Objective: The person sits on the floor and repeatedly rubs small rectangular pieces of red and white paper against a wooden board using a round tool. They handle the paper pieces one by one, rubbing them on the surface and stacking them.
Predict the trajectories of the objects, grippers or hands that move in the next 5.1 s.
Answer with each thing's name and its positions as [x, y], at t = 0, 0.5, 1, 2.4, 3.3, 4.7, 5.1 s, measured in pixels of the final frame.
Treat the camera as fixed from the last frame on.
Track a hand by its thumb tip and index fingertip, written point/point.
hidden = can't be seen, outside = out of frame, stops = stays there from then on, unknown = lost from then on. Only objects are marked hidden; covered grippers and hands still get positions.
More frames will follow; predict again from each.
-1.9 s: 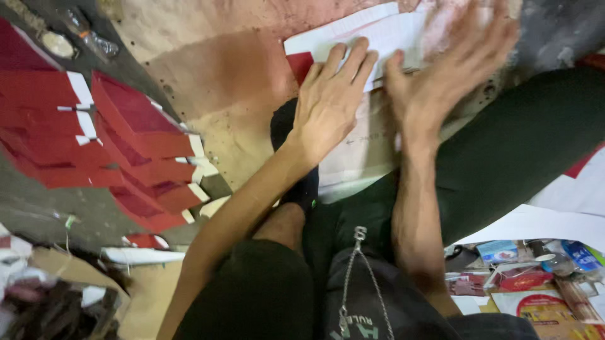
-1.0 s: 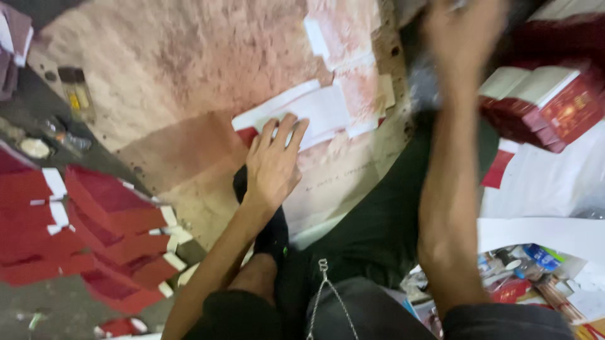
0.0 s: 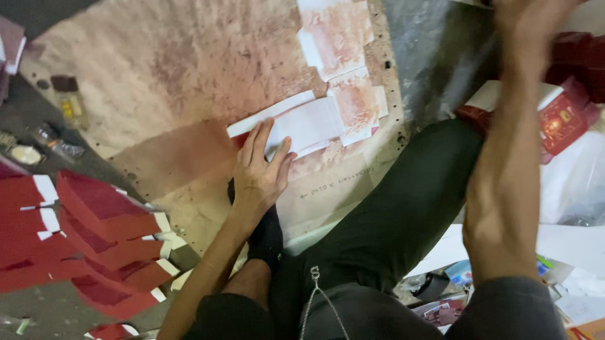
round wooden brush with black bristles: hidden hidden [295, 129] [311, 145] [324, 126] [359, 152] [340, 109]
stack of red and white paper pieces: [288, 127] [296, 129] [279, 127] [286, 138] [295, 142] [290, 130] [289, 130]
left hand: [292, 160]/[288, 144] [293, 159]/[274, 124] [278, 166]/[246, 119] [284, 174]/[258, 130] [280, 164]/[273, 125] [280, 161]/[297, 132] [287, 172]/[258, 124]

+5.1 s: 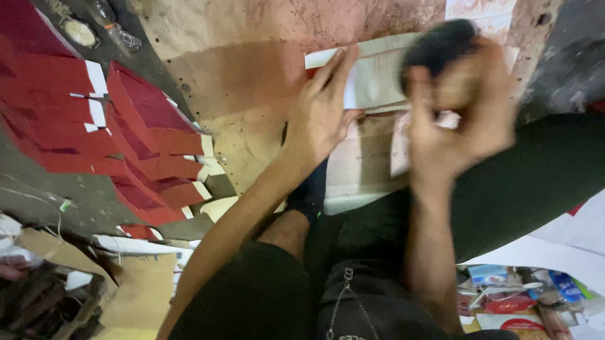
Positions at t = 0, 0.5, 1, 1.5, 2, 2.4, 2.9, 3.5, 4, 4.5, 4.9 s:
round wooden brush with black bristles: [444, 66] [386, 118] [535, 4] [560, 3] stops
stack of red and white paper pieces: [371, 76] [370, 67] [384, 71] [382, 65] [231, 19] stops
stack of red and white paper pieces: hidden hidden hidden hidden [429, 73] [417, 70] [381, 121] [350, 126] [303, 112] [323, 116] [312, 95]
left hand: [354, 125]/[341, 58] [350, 105]/[346, 51] [346, 94]/[362, 54] [332, 81]/[342, 55] [395, 87]/[421, 11] [394, 82]/outside [366, 133]/[352, 108] [326, 161]/[328, 135] [283, 144]/[281, 111] [307, 140]/[299, 115] [301, 132]/[289, 106]
right hand: [407, 72]/[458, 41] [373, 105]/[396, 76] [510, 41]/[568, 13] [381, 106]/[443, 37] [395, 123]/[442, 72] [405, 112]/[427, 104] [402, 141]/[415, 132] [356, 145]/[365, 134] [398, 221]/[381, 215] [346, 129]/[347, 116] [350, 129]/[348, 115]

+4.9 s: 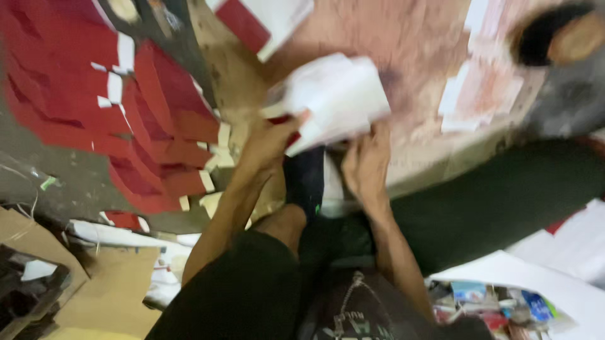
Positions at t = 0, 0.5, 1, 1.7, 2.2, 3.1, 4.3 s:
stack of red and white paper pieces: [329, 100] [337, 123] [340, 129] [337, 133] [328, 109] [336, 124] [321, 89]
left hand: [314, 133]/[306, 106] [318, 125]/[318, 110] [314, 123]/[309, 102] [313, 130]/[308, 107] [324, 115]/[317, 93] [317, 115]/[312, 94] [297, 105]/[296, 82]
right hand: [360, 139]/[358, 125] [352, 144]/[356, 129] [362, 130]/[364, 113] [369, 130]/[364, 117] [361, 133]/[365, 118] [360, 136]/[360, 123] [348, 128]/[366, 104]

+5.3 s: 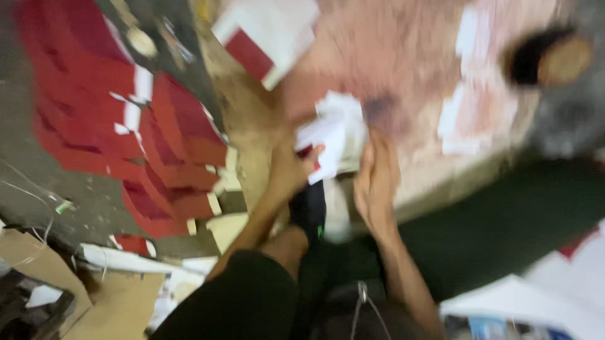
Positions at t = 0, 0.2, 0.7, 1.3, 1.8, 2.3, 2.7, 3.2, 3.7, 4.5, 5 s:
stack of red and white paper pieces: [331, 142] [339, 132] [330, 137] [318, 117] [325, 128] [325, 128] [316, 111] [322, 139] [323, 141] [321, 143] [326, 138]
right hand: [360, 150]/[356, 138] [360, 155]/[362, 139] [345, 159]/[351, 149] [346, 154]/[351, 141] [349, 156]/[356, 142] [348, 154]/[354, 138] [342, 155]/[353, 139] [346, 160]/[353, 144] [346, 163]/[351, 142] [343, 153]/[356, 128] [343, 152]/[354, 127]

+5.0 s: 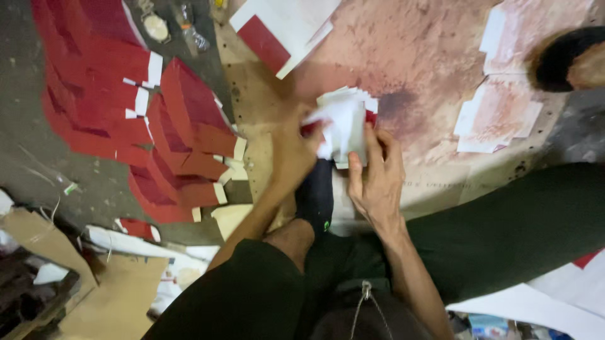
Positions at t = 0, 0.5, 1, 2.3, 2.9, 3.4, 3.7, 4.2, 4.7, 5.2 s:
stack of red and white paper pieces: [283, 28] [283, 28] [283, 28] [283, 28] [283, 28] [283, 28] [266, 24] [322, 105] [344, 118] [326, 127]
stack of red and white paper pieces: [340, 127] [339, 133] [341, 126] [346, 107] [340, 117] [351, 123] stops
left hand: [327, 131]/[307, 115] [326, 121]/[310, 102] [324, 121]/[310, 116] [328, 123]/[313, 112] [342, 128]/[341, 105] [319, 113]/[307, 74] [278, 47]/[265, 37] [311, 127]/[310, 107] [321, 141]/[322, 122] [299, 143]/[302, 115]
right hand: [352, 145]/[363, 120] [355, 147]/[364, 127] [372, 137]/[376, 135] [351, 150]/[357, 137] [362, 134]/[359, 98] [334, 50]/[347, 29] [298, 29]/[328, 9] [348, 113]/[353, 104] [349, 128]/[363, 117] [367, 182]/[373, 171]

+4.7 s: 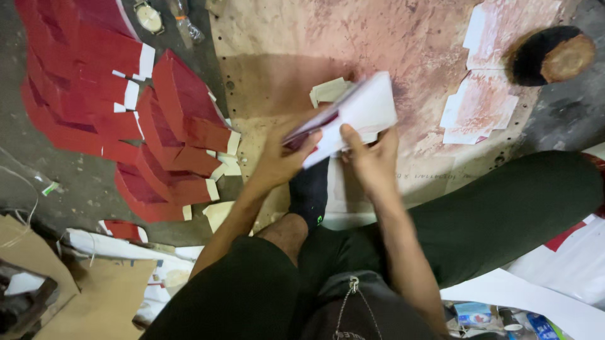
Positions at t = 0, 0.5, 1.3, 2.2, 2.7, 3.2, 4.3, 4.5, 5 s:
stack of red and white paper pieces: [345, 118] [325, 128] [317, 109] [308, 110] [300, 111] [317, 124] [297, 108] [308, 114] [303, 108]
left hand: [318, 141]/[319, 122] [295, 142]/[299, 115] [300, 127]/[293, 111] [304, 139]/[286, 119] [300, 133]/[283, 112] [300, 136]/[292, 119] [301, 134]/[299, 129] [305, 129]/[300, 116] [308, 128]/[296, 110]
right hand: [345, 129]/[358, 119] [362, 180]/[368, 170] [350, 135]/[354, 122] [338, 141]/[347, 123] [342, 148]/[349, 130] [337, 159]/[346, 140] [334, 156]/[347, 134] [334, 149]/[352, 125] [336, 151]/[348, 131]

